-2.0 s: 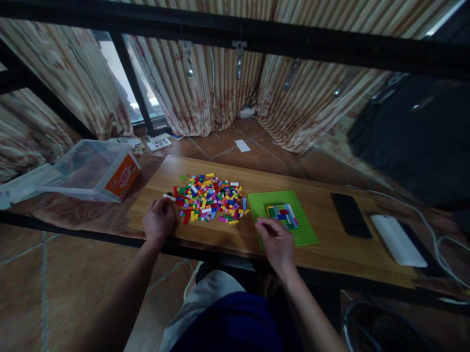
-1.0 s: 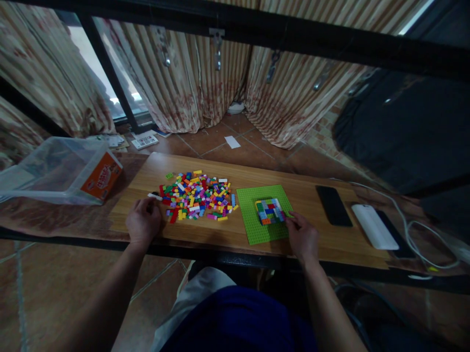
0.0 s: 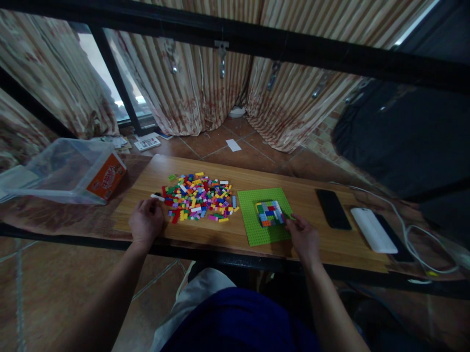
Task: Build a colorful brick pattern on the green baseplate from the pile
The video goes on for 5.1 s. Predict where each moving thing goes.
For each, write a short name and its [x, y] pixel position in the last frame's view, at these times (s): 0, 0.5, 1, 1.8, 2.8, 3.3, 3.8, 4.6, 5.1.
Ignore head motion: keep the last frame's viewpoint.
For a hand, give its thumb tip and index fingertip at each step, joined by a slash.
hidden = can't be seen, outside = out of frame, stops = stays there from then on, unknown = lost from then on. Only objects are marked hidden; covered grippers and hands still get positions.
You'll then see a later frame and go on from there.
green baseplate with brick structure: [267, 215] [267, 215] [271, 217] [263, 224] stops
lime green brick: [288, 217] [279, 213] [286, 211] [267, 207] hidden hidden hidden hidden hidden
long yellow brick: [223, 220] [223, 220] [223, 220] [223, 220] [228, 219] [281, 215] [273, 212] stops
right hand: [287, 219]/[288, 214] [280, 216]/[280, 213] [288, 214]/[286, 210] [274, 210]/[268, 208] [232, 221]/[229, 222] [283, 218]/[283, 218] [277, 214]/[275, 214] [279, 208]/[280, 208] [272, 208]/[276, 208]

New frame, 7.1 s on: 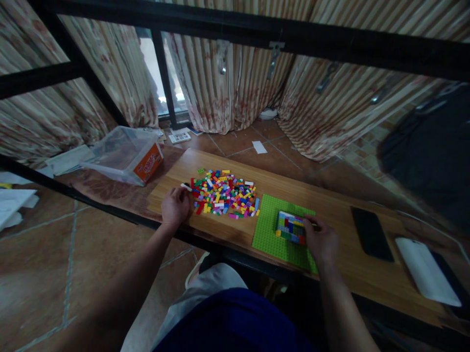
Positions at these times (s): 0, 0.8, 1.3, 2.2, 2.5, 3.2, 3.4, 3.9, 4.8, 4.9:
small green brick: hidden [238, 216] [248, 213] [288, 217] [287, 217] [288, 218] [288, 217] [288, 217] hidden hidden
right hand: [304, 219]/[302, 218] [243, 219]/[237, 214] [248, 215]/[243, 214] [293, 219]/[290, 218] [290, 217]/[288, 218] [291, 218]/[287, 217] [290, 217]/[287, 216] [290, 216]/[291, 215] [287, 212]/[289, 211] [288, 212]/[289, 211]

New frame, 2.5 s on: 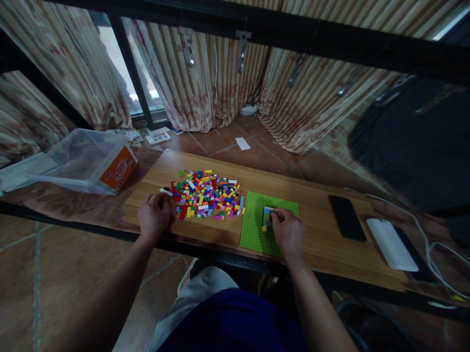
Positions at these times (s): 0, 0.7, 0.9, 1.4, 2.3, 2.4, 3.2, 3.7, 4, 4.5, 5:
right hand: [275, 212]/[273, 213] [275, 213]/[271, 212] [274, 212]/[272, 212] [274, 211]/[276, 210] [272, 208]/[274, 206] [272, 208]/[273, 206] [273, 205]/[272, 203] [269, 205]/[269, 208] [275, 203]/[269, 206] [255, 211]/[252, 210] [219, 219]/[217, 214]

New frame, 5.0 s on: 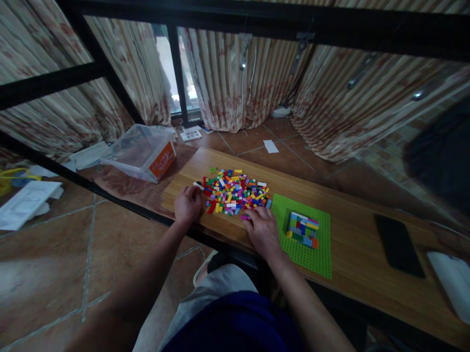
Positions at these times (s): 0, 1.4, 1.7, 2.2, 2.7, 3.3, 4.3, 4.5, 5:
magenta brick: [245, 218] [246, 215] [247, 213] [246, 225] [248, 245] [275, 240] [248, 215] stops
small gray brick: hidden hidden hidden [245, 224] [250, 250] [295, 249] [320, 237] [309, 224] [301, 217]
left hand: [198, 194]/[200, 189] [198, 194]/[200, 190] [198, 194]/[200, 189] [205, 199]/[206, 192] [254, 240]/[252, 238] [286, 243]/[280, 242] [253, 215]/[255, 212] stops
right hand: [245, 219]/[244, 213] [247, 215]/[242, 220] [248, 217]/[244, 215] [249, 227]/[245, 224] [252, 249]/[251, 248] [304, 251]/[298, 245] [321, 237]/[317, 234] [313, 227]/[310, 225] [305, 218]/[302, 218]

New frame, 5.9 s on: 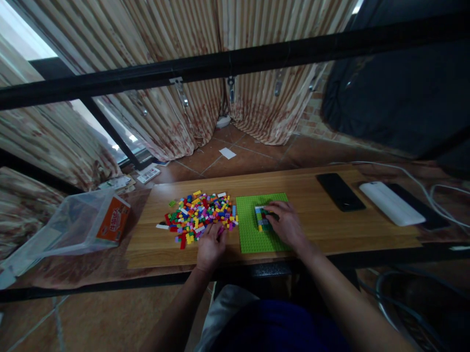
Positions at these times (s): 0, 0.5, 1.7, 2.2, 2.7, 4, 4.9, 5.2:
right hand: [268, 215]/[263, 210] [265, 212]/[260, 211] [265, 212]/[263, 207] [268, 203]/[266, 203] [263, 206]/[263, 205] [234, 221]/[232, 221] [228, 228]/[226, 234] [225, 231]/[224, 227]

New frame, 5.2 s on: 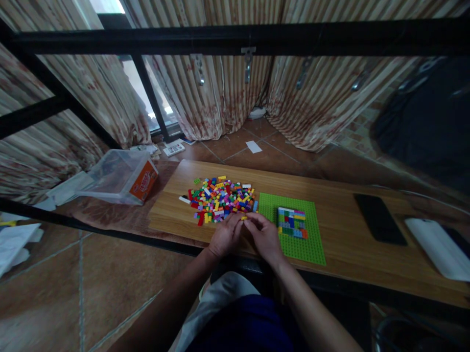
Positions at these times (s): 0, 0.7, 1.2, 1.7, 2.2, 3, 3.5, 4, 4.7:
small yellow brick: [243, 219] [287, 216] [292, 212] [305, 214] hidden hidden hidden hidden hidden
small red brick: hidden hidden hidden hidden hidden [253, 200] [253, 204] [242, 216] [239, 219]
left hand: [241, 222]/[247, 216] [241, 220]/[244, 215] [239, 220]/[243, 215] [240, 220]/[243, 215] [240, 218]/[244, 215] [241, 220]/[238, 205] [240, 219]/[239, 207] [238, 218]/[241, 216] [237, 217]/[238, 223]
right hand: [246, 221]/[244, 216] [288, 218]/[285, 215] [297, 215]/[290, 215] [307, 215]/[303, 213] [253, 215]/[247, 215] [256, 204]/[252, 198] [254, 203]/[252, 205] [245, 217]/[242, 220] [240, 220]/[239, 219]

